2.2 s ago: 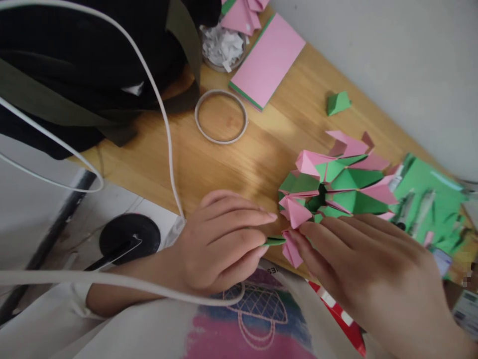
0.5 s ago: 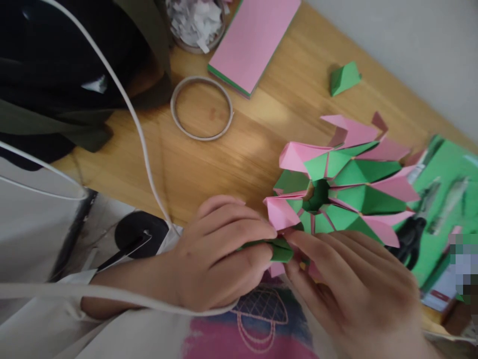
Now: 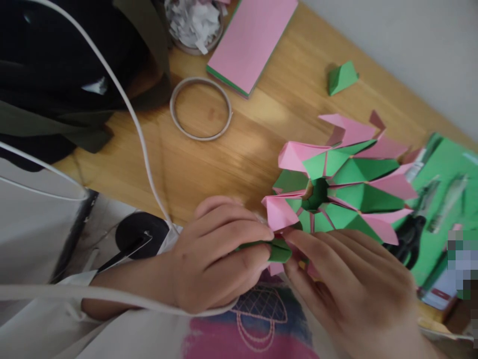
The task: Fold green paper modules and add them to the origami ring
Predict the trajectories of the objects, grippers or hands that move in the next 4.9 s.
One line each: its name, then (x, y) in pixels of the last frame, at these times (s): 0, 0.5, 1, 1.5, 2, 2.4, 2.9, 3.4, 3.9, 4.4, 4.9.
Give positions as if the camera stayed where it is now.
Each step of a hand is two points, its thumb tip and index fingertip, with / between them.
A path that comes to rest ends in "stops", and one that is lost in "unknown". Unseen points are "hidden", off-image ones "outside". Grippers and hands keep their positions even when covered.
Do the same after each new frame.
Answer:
pink and green origami ring: (323, 193) (321, 194) (329, 198) (335, 202) (329, 197) (328, 196) (340, 192) (361, 197) (354, 210) (318, 215) (323, 209)
folded green paper module: (271, 249) (270, 239) (274, 234) (275, 233) (275, 233) (276, 232) (282, 224) (287, 226) (271, 236) (262, 249) (260, 272)
left hand: (260, 254)/(268, 261) (264, 245)/(272, 250) (264, 238)/(273, 243) (272, 233)/(274, 237) (273, 231)/(274, 234) (275, 232)/(274, 234) (280, 222)/(282, 228) (287, 226)/(287, 230) (275, 242)/(269, 243) (258, 252)/(244, 260) (238, 260)/(249, 236)
right hand: (289, 244)/(287, 240) (290, 248)/(288, 239) (293, 240)/(290, 227) (296, 235)/(284, 224) (289, 230)/(276, 221) (285, 231)/(273, 218) (302, 222)/(298, 229) (304, 226)/(310, 247) (298, 233)/(307, 259) (277, 245)/(268, 246) (286, 261)/(265, 257)

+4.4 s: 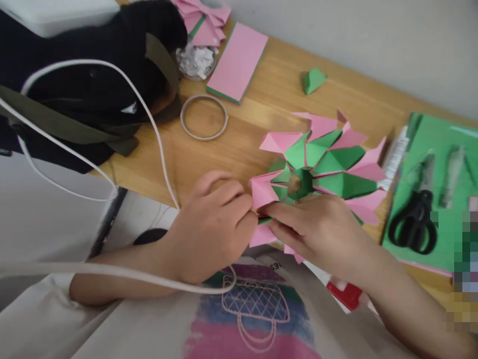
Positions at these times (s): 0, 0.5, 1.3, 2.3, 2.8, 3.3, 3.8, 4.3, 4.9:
pink and green origami ring: (308, 183) (307, 172) (305, 174) (311, 172) (309, 168) (308, 167) (308, 169) (310, 170) (319, 179)
folded green paper module: (261, 219) (259, 232) (262, 234) (266, 215) (268, 212) (269, 215) (268, 217) (268, 220) (257, 198)
left hand: (256, 216)/(246, 229) (239, 223)/(246, 201) (245, 226)/(263, 227) (245, 212)/(265, 207) (260, 209)/(264, 210) (260, 216)/(265, 214) (257, 215)/(264, 217) (261, 220)/(266, 221) (262, 209)/(260, 209)
right hand: (275, 215)/(269, 221) (281, 220)/(264, 225) (285, 215)/(293, 237) (287, 206)/(277, 210) (284, 207)/(272, 209) (283, 207)/(272, 205) (281, 206)/(268, 211) (289, 208)/(274, 211) (290, 207)/(282, 213)

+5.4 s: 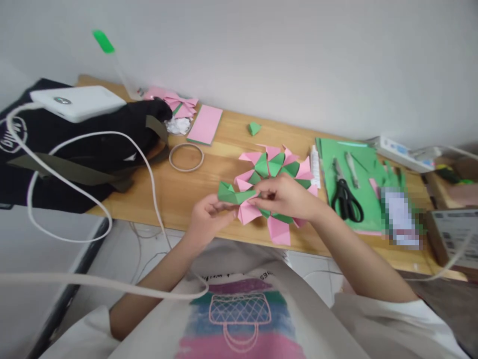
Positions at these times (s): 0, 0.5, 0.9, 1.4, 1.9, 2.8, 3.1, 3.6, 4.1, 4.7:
pink and green origami ring: (275, 184) (277, 186) (283, 197) (289, 198) (291, 195) (283, 189) (282, 187) (281, 186) (280, 191) (278, 191)
folded green paper module: (234, 195) (236, 196) (253, 224) (258, 226) (260, 221) (284, 208) (282, 208) (280, 208) (279, 216) (277, 228)
left hand: (242, 213)/(237, 203) (250, 215)/(240, 199) (232, 217)/(240, 208) (267, 211)/(271, 217) (269, 205)/(275, 207) (263, 208)/(270, 209) (262, 207)/(269, 207) (259, 199)/(264, 200) (256, 201)/(262, 197) (241, 201)/(250, 198)
right hand: (251, 201)/(268, 206) (249, 204)/(267, 206) (266, 229)/(269, 228) (257, 249)/(273, 213) (261, 227)/(268, 211) (284, 209)/(288, 206) (287, 203)/(286, 199) (277, 210)/(281, 197) (276, 223)/(281, 208) (275, 239)/(274, 223)

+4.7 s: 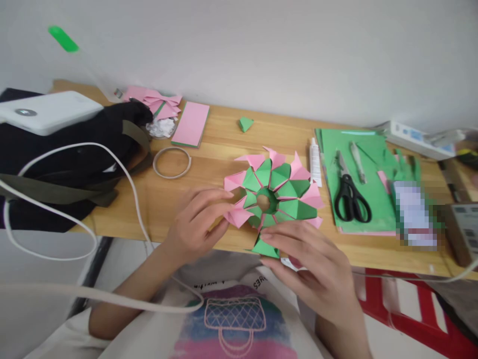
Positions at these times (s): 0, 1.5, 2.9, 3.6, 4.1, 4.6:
pink and green origami ring: (269, 199) (275, 184) (273, 186) (269, 188) (275, 190) (278, 189)
folded green paper module: (267, 246) (272, 203) (269, 207) (265, 214) (268, 217) (272, 211)
left hand: (228, 213)/(236, 210) (254, 191)/(253, 195) (251, 194)/(255, 193) (232, 200)/(240, 193) (248, 193)/(254, 194) (260, 195)/(268, 192)
right hand: (265, 259)/(262, 244) (280, 207)/(271, 185) (284, 203)/(267, 203) (282, 214)/(267, 211) (286, 222)/(270, 218) (288, 217)/(275, 207)

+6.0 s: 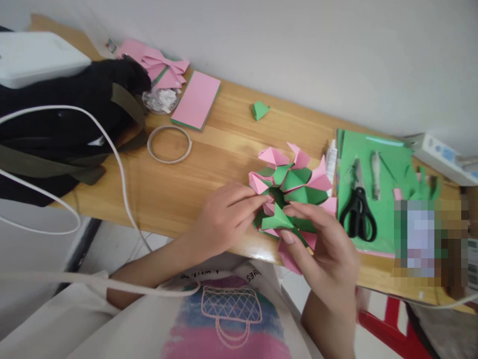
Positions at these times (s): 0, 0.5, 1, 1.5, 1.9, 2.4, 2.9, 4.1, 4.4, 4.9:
folded green paper module: (277, 220) (295, 236) (293, 233) (298, 228) (293, 223) (285, 230) (284, 232) (281, 232) (282, 227) (281, 224)
left hand: (259, 205)/(274, 201) (261, 206)/(274, 203) (261, 205)/(273, 203) (254, 203)/(270, 199) (250, 204)/(266, 207) (246, 204)/(263, 207) (248, 207)/(264, 210) (257, 207)/(269, 209) (256, 208)/(269, 215) (262, 213)/(275, 214)
right hand: (284, 232)/(292, 207) (277, 243)/(283, 205) (286, 238)/(301, 226) (290, 230)/(308, 221) (293, 222)/(297, 213) (316, 230)/(290, 218) (300, 242)/(288, 218) (303, 240)/(290, 219) (300, 235)/(287, 217) (296, 232)/(285, 213)

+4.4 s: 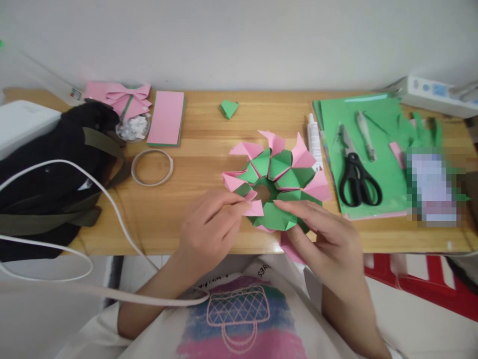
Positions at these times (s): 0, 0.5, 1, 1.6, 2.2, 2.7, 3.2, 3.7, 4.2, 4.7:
pink and green origami ring: (270, 190) (270, 189) (272, 189) (272, 189) (278, 188) (271, 195) (276, 203) (258, 218) (267, 211) (266, 211)
folded green paper module: (275, 217) (274, 214) (272, 213) (272, 210) (263, 193) (245, 181) (261, 182) (237, 209) (258, 227) (258, 227)
left hand: (242, 206)/(254, 209) (248, 209)/(260, 207) (249, 211)/(263, 202) (244, 222)/(262, 200) (241, 209)/(257, 194) (227, 194)/(234, 182) (237, 208)/(247, 195) (233, 221)/(237, 223) (244, 221)/(245, 222) (241, 225)/(243, 225)
right hand: (292, 221)/(271, 207) (289, 219)/(270, 203) (283, 215)/(267, 200) (283, 213)/(266, 198) (279, 200)/(260, 183) (254, 196)/(238, 189) (262, 203)/(253, 201) (253, 234)/(239, 236) (311, 244)/(309, 227) (264, 256)/(270, 245)

